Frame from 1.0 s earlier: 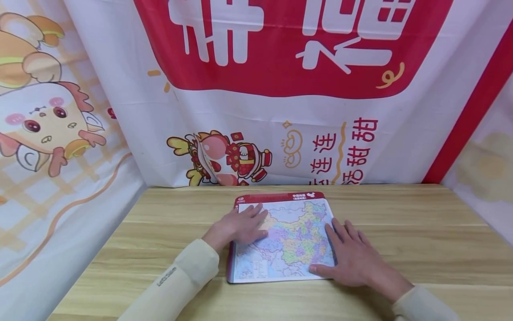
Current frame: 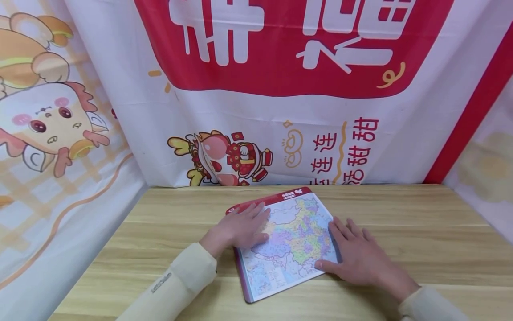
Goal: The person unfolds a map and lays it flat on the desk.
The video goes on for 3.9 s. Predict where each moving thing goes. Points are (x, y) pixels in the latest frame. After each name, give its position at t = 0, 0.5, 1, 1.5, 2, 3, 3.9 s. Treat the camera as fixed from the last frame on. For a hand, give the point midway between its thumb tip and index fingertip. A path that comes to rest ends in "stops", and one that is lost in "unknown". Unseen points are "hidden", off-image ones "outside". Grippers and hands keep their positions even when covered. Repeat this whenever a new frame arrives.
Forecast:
left hand: (265, 224) (270, 224) (263, 233) (263, 237) (273, 222) (262, 238) (248, 236)
right hand: (318, 241) (316, 244) (326, 233) (327, 231) (313, 245) (320, 229) (323, 222)

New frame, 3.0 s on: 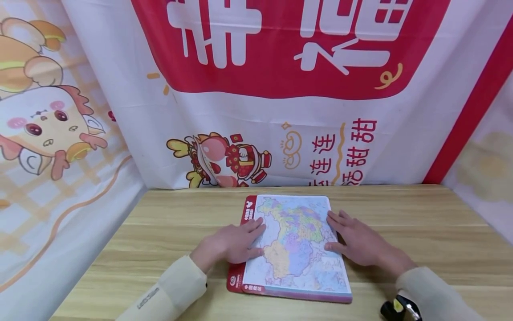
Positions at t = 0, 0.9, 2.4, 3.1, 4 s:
folding map of China with red header: (290, 243) (290, 243) (303, 237) (314, 228) (297, 235)
left hand: (261, 240) (248, 238) (248, 238) (229, 238) (189, 228)
right hand: (320, 230) (323, 223) (341, 208) (377, 197) (408, 218)

